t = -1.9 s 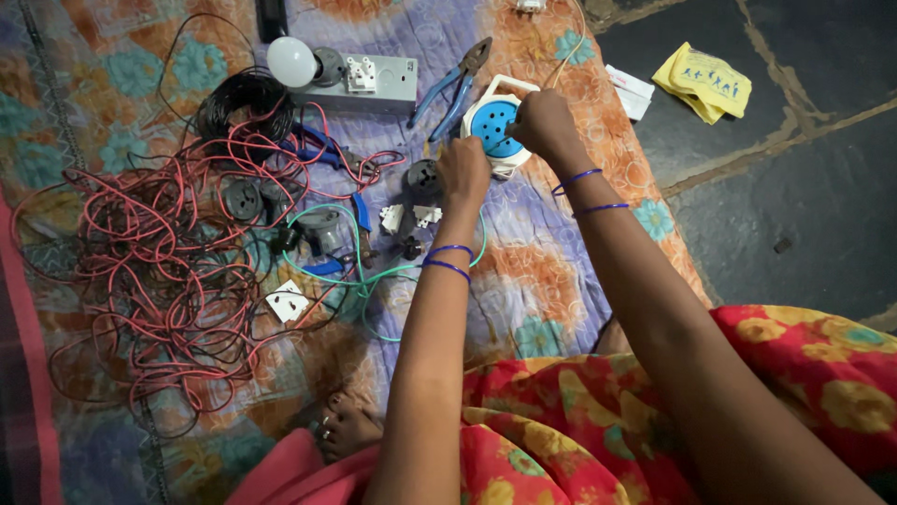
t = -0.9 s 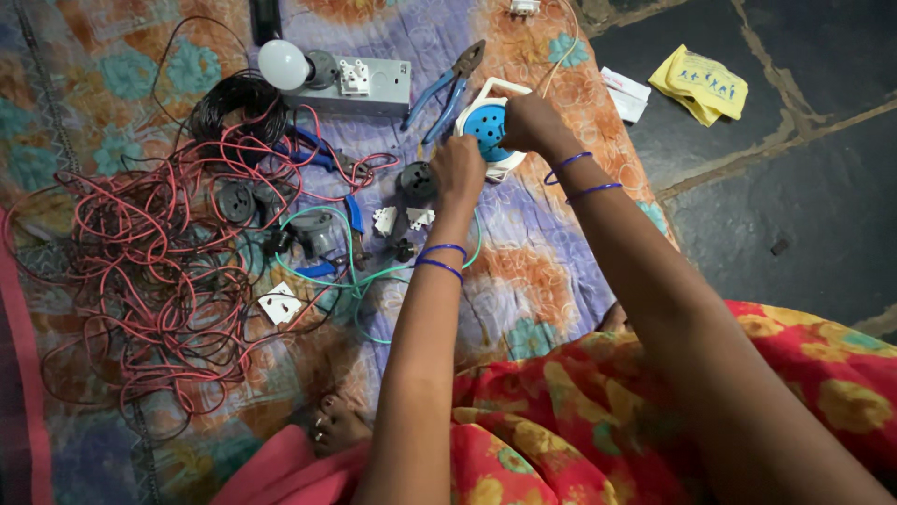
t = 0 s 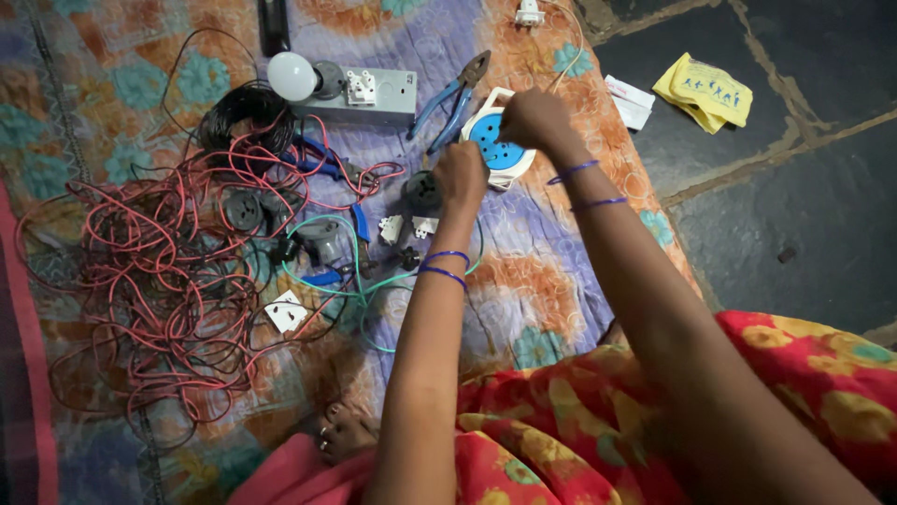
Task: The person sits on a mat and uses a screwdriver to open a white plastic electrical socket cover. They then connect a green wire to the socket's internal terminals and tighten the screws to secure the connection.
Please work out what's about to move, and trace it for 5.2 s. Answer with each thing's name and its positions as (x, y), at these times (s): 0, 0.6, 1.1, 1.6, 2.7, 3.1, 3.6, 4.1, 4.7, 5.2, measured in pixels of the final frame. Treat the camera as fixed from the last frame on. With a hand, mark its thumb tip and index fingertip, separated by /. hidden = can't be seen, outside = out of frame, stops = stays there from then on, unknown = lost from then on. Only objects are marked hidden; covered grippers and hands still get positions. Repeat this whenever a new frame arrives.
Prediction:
yellow screwdriver: (509, 150) (513, 150) (514, 152) hidden hidden (507, 129) (494, 123) (507, 114) (505, 123) (500, 122)
green wire: (362, 290) (363, 286) (361, 293) (356, 295) (356, 296) (359, 296) (370, 292) stops
left hand: (470, 153)/(472, 158) (465, 116)/(468, 120) (475, 124)/(475, 125) (478, 134)/(476, 135) (474, 133)/(473, 135) (478, 137)/(475, 136) (498, 145)/(481, 153) (540, 184)/(535, 189) (539, 176)/(547, 191) (507, 163)/(512, 168)
right hand: (507, 135)/(512, 120) (527, 135)/(528, 124) (529, 139)/(529, 123) (524, 142)/(531, 131) (506, 134)/(507, 120) (511, 124)/(515, 116) (489, 116)/(507, 102) (506, 93)/(517, 92) (504, 96)/(514, 96) (495, 100)/(507, 94)

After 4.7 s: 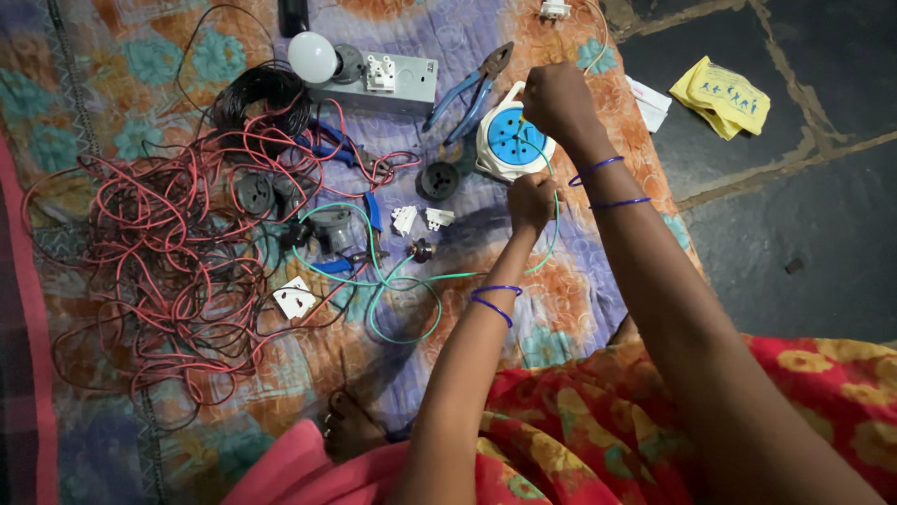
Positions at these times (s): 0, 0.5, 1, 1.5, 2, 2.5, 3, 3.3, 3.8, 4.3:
yellow screwdriver: (523, 122) (516, 120) (537, 109) (530, 117) (525, 125) (524, 125) (522, 129) (519, 133) stops
left hand: (553, 178)/(560, 193) (522, 164)/(526, 169) (494, 154)/(501, 160) (494, 154)/(500, 159) (495, 156)/(502, 157) (499, 157)/(504, 160) stops
right hand: (524, 94)/(533, 94) (512, 96)/(525, 91) (547, 82)/(551, 83) (542, 92)/(545, 91) (534, 102)/(542, 107) (522, 113)/(530, 105) (526, 115)/(529, 108) (523, 119)/(521, 108) (523, 123)/(532, 114) (523, 129)/(529, 115)

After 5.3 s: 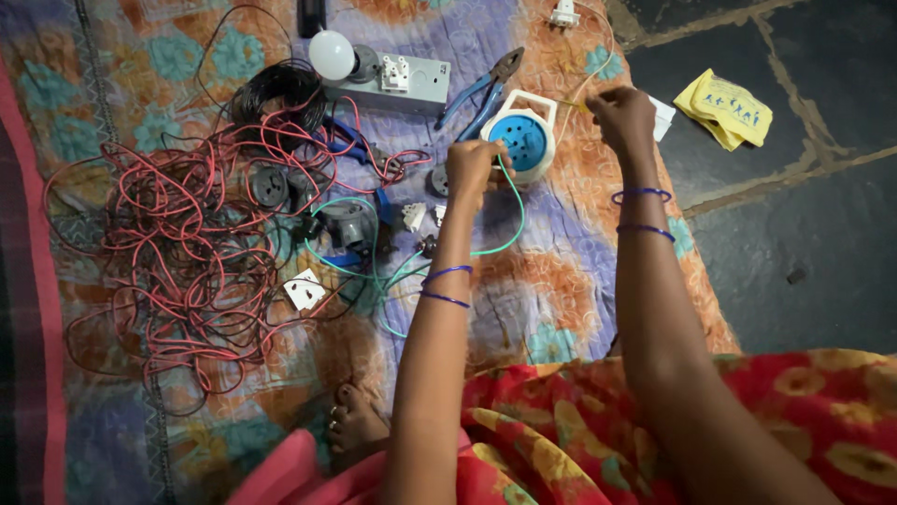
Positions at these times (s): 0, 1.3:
yellow screwdriver: (577, 107) (569, 188)
left hand: (501, 145)/(506, 154) (452, 47)/(455, 53)
right hand: (592, 98)/(596, 102) (371, 212)/(355, 200)

